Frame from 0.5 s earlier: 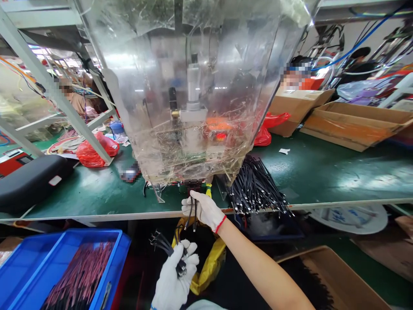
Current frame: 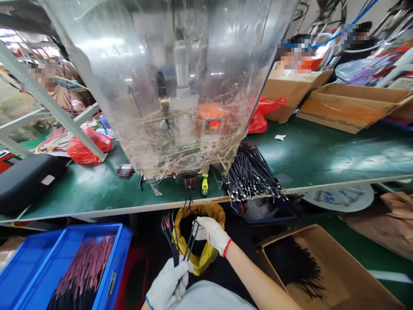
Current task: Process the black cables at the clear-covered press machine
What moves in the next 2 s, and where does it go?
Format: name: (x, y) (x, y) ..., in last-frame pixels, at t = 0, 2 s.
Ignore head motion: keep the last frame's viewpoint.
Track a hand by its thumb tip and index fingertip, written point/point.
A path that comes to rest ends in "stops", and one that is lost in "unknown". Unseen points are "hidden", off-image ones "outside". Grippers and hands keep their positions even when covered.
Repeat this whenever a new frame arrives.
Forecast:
bundle of stripped black cables: (172, 241) outside
left hand: (187, 261)/(190, 268) outside
right hand: (197, 217)/(194, 221) (198, 240)/(200, 246)

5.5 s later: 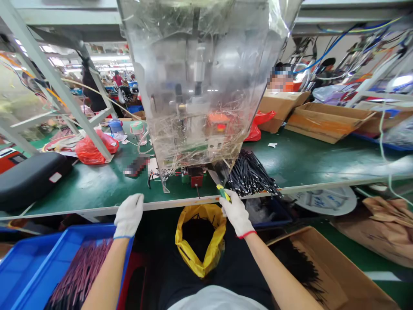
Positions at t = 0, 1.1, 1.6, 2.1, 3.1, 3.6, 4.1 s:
yellow-green handled scraper: (222, 191) (212, 183) (211, 172) (220, 176) (211, 175) stops
small bunch of black cables: hidden hidden hidden hidden hidden (262, 160) (285, 162)
left hand: (142, 198)/(143, 199) (150, 184)/(151, 189) stops
right hand: (222, 198)/(223, 191) (209, 189)/(214, 182) (205, 176)/(209, 170) (215, 179)/(217, 174) (254, 178)/(248, 179) (257, 163)/(266, 160) (277, 153)/(272, 152)

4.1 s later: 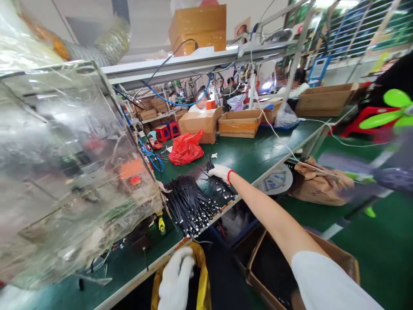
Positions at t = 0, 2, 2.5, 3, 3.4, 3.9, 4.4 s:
pair of black cables: hidden hidden (191, 195) (149, 305) (148, 307) (143, 305) (144, 300)
right hand: (210, 176)/(208, 175) (195, 186)/(202, 187) (178, 201)/(183, 198) (140, 275)/(139, 272) (140, 248)/(138, 250) (136, 247)/(132, 247) (127, 254)/(123, 261)

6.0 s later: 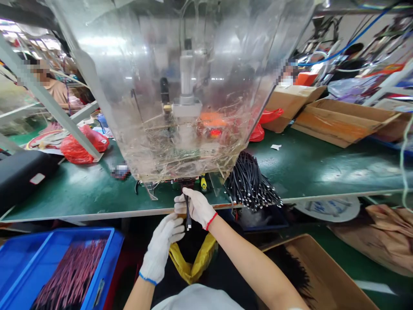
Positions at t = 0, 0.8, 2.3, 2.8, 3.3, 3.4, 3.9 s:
pair of black cables: (188, 211) (188, 201) (189, 202) (185, 222) (180, 244) hidden hidden
pair of black cables: hidden hidden (231, 231) (205, 230) (189, 221) (189, 218) (188, 212)
left hand: (173, 221)/(177, 215) (196, 212)/(195, 213) (198, 218)/(199, 222) unknown
right hand: (184, 189)/(181, 200) (249, 171)/(254, 174) (235, 230)/(223, 223) (204, 231)/(197, 223) (186, 206)/(183, 203) (185, 197)/(182, 195) (184, 190)/(182, 201)

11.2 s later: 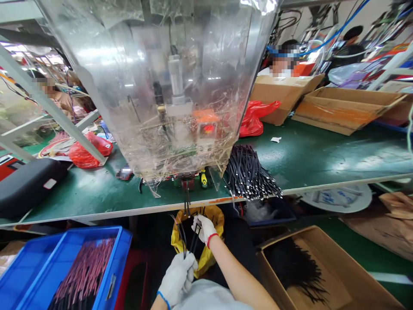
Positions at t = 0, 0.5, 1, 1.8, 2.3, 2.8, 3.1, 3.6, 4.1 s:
pair of black cables: (181, 234) (186, 238) (153, 234) (168, 203) (165, 218) (166, 226) (167, 231) (162, 234) (164, 235)
pair of black cables: (194, 239) (197, 246) (149, 246) (170, 204) (167, 220) (168, 227) (168, 232) (164, 234) (165, 236)
pair of black cables: (187, 201) (187, 201) (187, 201) (186, 197) (184, 204) (181, 217) (179, 226) (174, 227) (175, 230)
pair of black cables: hidden hidden hidden hidden (255, 163) (191, 231) (187, 213) (187, 206) (188, 204)
left hand: (191, 254)/(194, 266) (197, 267)/(196, 267) (168, 246)/(163, 229) (192, 212)/(195, 218) (187, 226)/(193, 231) unknown

